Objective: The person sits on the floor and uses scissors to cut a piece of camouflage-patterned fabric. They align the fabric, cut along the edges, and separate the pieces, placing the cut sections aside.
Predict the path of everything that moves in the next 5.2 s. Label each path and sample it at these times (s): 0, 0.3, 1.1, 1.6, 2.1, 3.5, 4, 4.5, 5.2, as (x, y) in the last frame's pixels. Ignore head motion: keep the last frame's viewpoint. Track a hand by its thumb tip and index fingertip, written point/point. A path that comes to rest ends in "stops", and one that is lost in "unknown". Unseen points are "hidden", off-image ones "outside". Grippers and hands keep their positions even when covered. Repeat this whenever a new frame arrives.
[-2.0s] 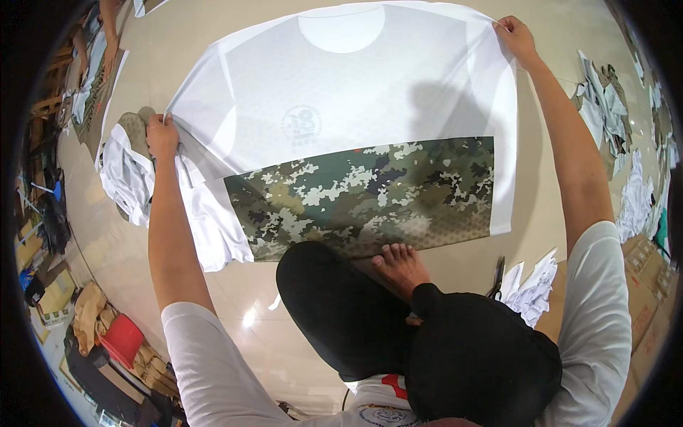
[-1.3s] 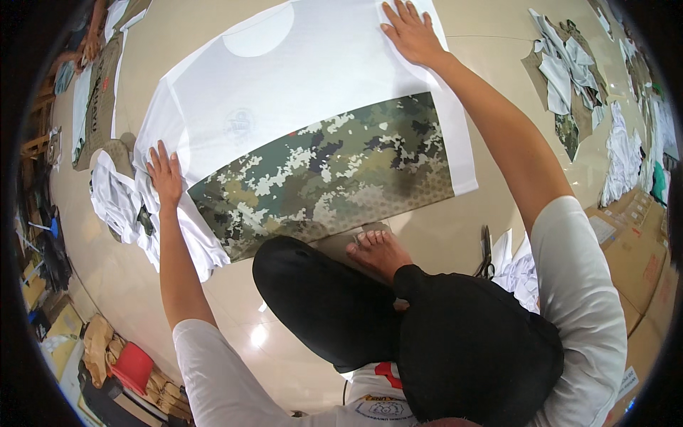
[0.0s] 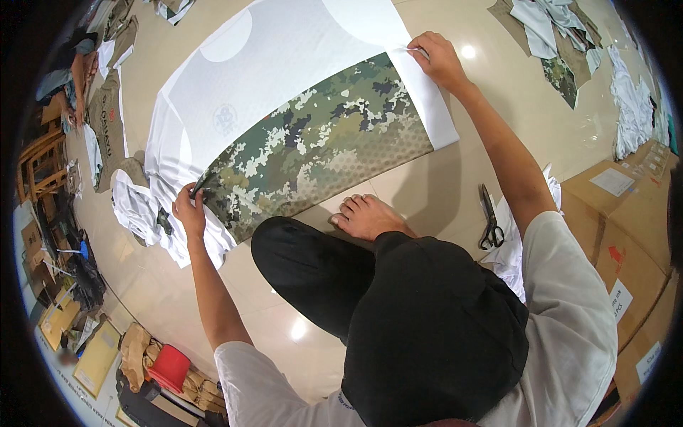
black scissors: (489, 219) (489, 219) (489, 219) (489, 219) (489, 219) (491, 221) (491, 219) (449, 193) (447, 182)
left hand: (199, 190)/(195, 186) (194, 186)/(191, 186) (231, 155)/(210, 142) (362, 119)/(332, 92) unknown
right hand: (412, 50)/(412, 46) (415, 52)/(418, 45) (413, 62)/(417, 46) (405, 117)/(422, 86) (407, 129)/(426, 99) (487, 246)/(498, 234) (482, 234)/(488, 238) (450, 210)/(454, 218) (442, 195)/(447, 206)

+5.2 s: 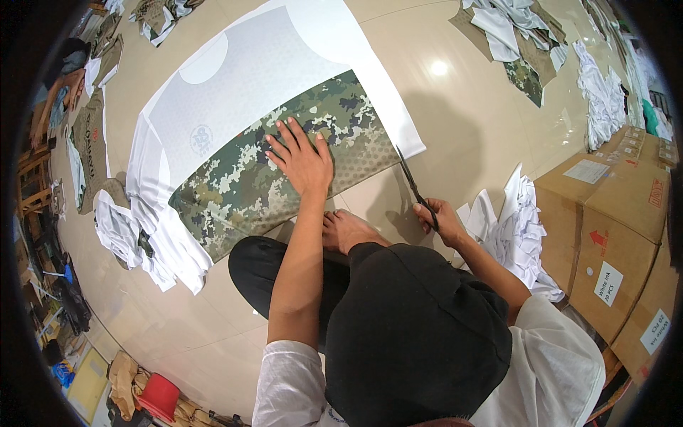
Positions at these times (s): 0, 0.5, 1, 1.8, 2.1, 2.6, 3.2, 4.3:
black scissors: (417, 191) (415, 191) (415, 191) (412, 183) (410, 179) (409, 179) (407, 175) (403, 166)
right hand: (415, 206)/(421, 217) (412, 207)/(423, 218) (413, 208)/(426, 219) (410, 198)/(419, 210) (407, 195)/(417, 206) (406, 196)/(419, 207) (405, 191)/(415, 202) (401, 183)/(413, 194)

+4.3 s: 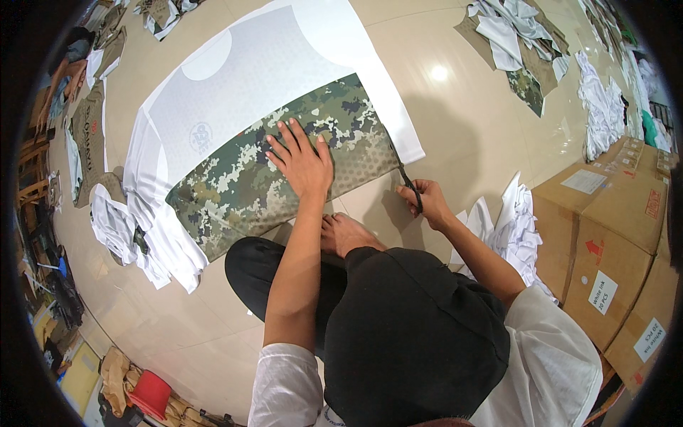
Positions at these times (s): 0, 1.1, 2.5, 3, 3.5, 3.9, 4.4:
black scissors: (402, 171) (397, 156) (388, 139) (388, 135) (384, 128) (383, 126) (381, 121)
right hand: (399, 187)/(410, 199) (393, 172)/(404, 185) (383, 152)/(397, 165) (383, 149)/(395, 163) (379, 143)/(391, 154) (378, 141)/(392, 153) (375, 134)/(389, 146)

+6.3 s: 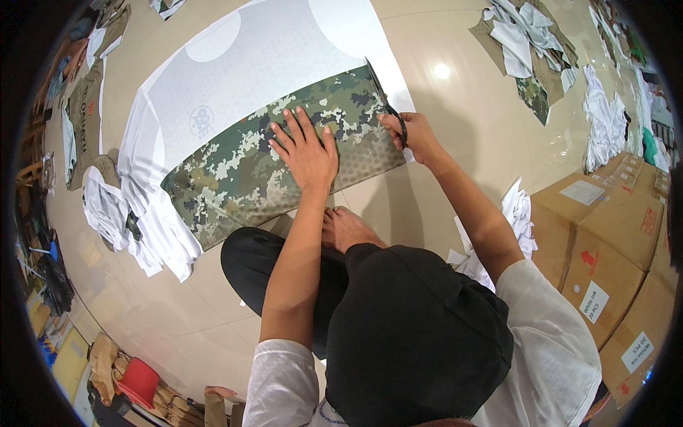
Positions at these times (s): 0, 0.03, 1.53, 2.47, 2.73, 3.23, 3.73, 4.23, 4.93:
black scissors: (386, 104) (386, 103) (409, 65) (408, 70) (409, 70) (403, 67) (399, 69) (398, 71) (391, 68)
right hand: (379, 117)/(391, 129) (380, 116)/(391, 128) (425, 81)/(440, 79) (427, 86)/(438, 85) (426, 87)/(438, 86) (416, 82)/(430, 85) (412, 86)/(426, 89) (410, 90)/(423, 92) (401, 84)/(416, 89)

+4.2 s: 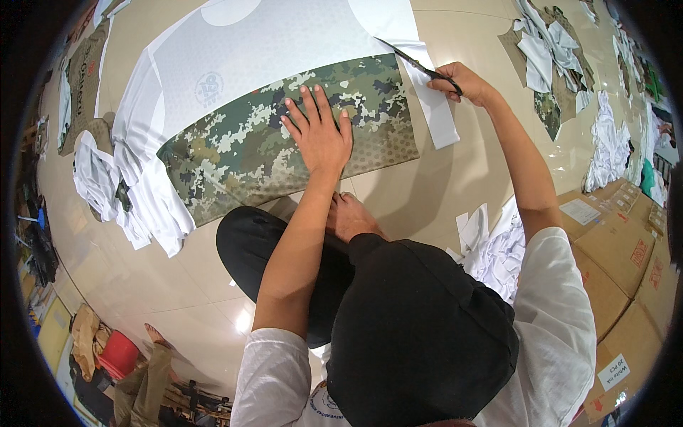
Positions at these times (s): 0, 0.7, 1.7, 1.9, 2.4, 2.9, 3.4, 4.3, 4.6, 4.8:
black scissors: (418, 65) (413, 61) (405, 64) (404, 65) (400, 64) (394, 60) (391, 62) (383, 52) stops
right hand: (428, 86)/(440, 90) (420, 79)/(434, 87) (409, 83)/(425, 91) (408, 84)/(424, 93) (399, 78)/(413, 92) (391, 72)/(405, 85) (386, 76)/(396, 88) (377, 64)/(393, 77) (376, 67)/(391, 81) (374, 69)/(390, 81)

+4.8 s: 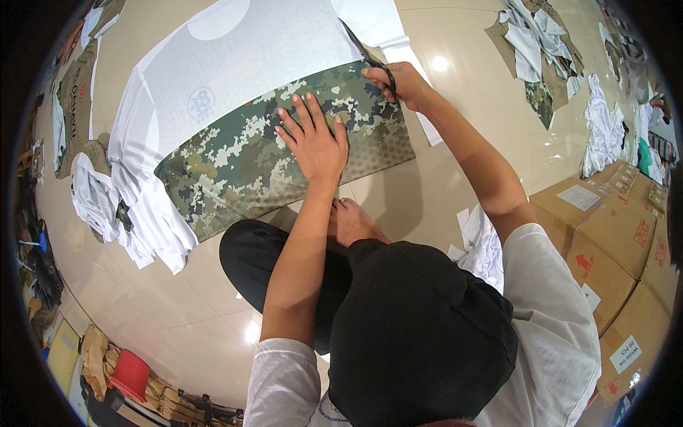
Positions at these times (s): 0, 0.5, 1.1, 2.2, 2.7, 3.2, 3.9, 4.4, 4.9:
black scissors: (369, 58) (363, 51) (358, 48) (350, 40) (346, 33) (345, 30) (342, 23) (343, 24) (340, 18)
right hand: (363, 73)/(380, 83) (358, 66)/(372, 79) (349, 61)/(364, 72) (338, 52)/(352, 63) (335, 43)/(346, 56) (333, 42)/(343, 53) (328, 32)/(339, 43) (328, 33)/(338, 43) (325, 23)/(335, 34)

